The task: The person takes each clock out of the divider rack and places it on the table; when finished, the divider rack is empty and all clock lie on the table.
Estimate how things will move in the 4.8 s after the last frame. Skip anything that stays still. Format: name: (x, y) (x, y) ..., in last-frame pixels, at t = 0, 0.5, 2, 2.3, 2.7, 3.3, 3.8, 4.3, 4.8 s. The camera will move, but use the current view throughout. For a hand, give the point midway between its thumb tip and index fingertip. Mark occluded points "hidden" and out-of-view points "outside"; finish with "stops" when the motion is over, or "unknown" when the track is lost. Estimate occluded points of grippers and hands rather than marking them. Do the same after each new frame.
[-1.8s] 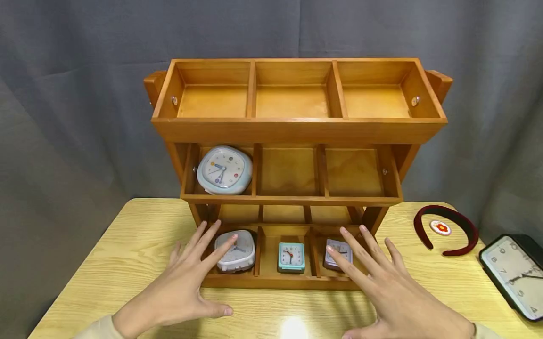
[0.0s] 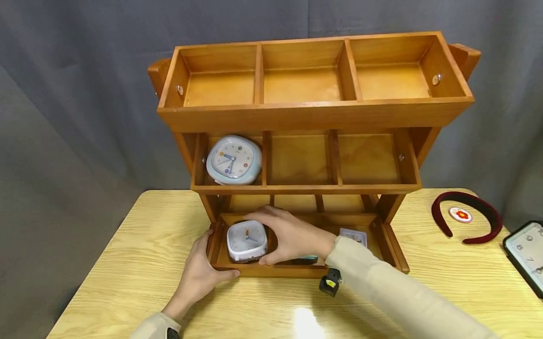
white square alarm clock: (247, 241) (247, 241) (245, 244) (243, 240) (246, 242) (251, 258) (247, 279) (247, 300) (247, 307)
right hand: (254, 237) (242, 238) (234, 243) (232, 238) (235, 240) (239, 258) (235, 281) (233, 302) (233, 310)

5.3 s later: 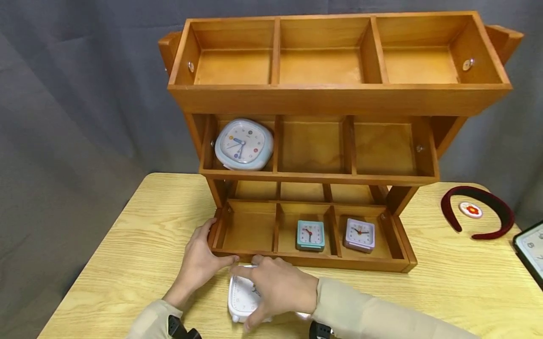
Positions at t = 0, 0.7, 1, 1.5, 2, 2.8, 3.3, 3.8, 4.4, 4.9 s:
small teal square clock: (311, 235) (311, 235) (311, 235) (310, 236) (310, 237) (309, 235) (306, 227) (308, 236) (315, 286) (313, 292)
right hand: (239, 292) (308, 236) (307, 226) (298, 231) (301, 236) (300, 234) (298, 225) (300, 235) (307, 284) (305, 293)

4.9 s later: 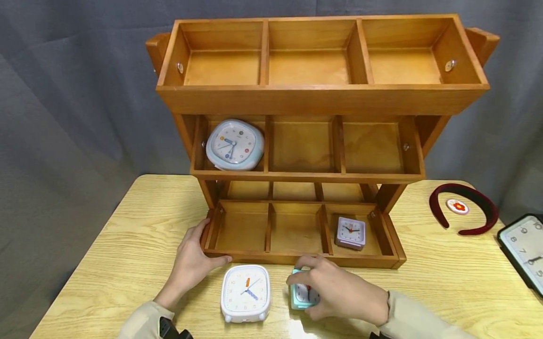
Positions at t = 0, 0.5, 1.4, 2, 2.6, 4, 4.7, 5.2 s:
small lavender square clock: (350, 233) (350, 233) (350, 233) (350, 232) (350, 232) (361, 239) (362, 284) (353, 296)
right hand: (298, 292) (293, 297) (343, 232) (342, 224) (338, 231) (346, 240) (345, 285) (338, 294)

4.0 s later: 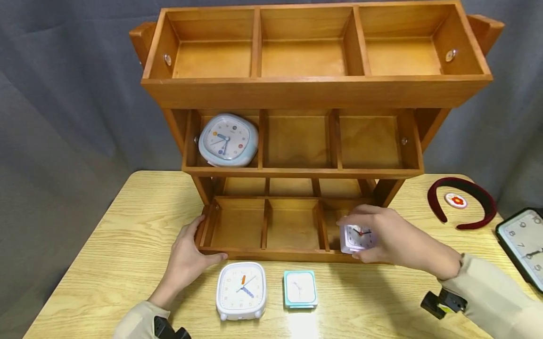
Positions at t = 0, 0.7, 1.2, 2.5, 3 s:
small lavender square clock: (358, 235) (359, 281) (350, 292) stops
right hand: (343, 236) (342, 281) (335, 290) (283, 211) (223, 155)

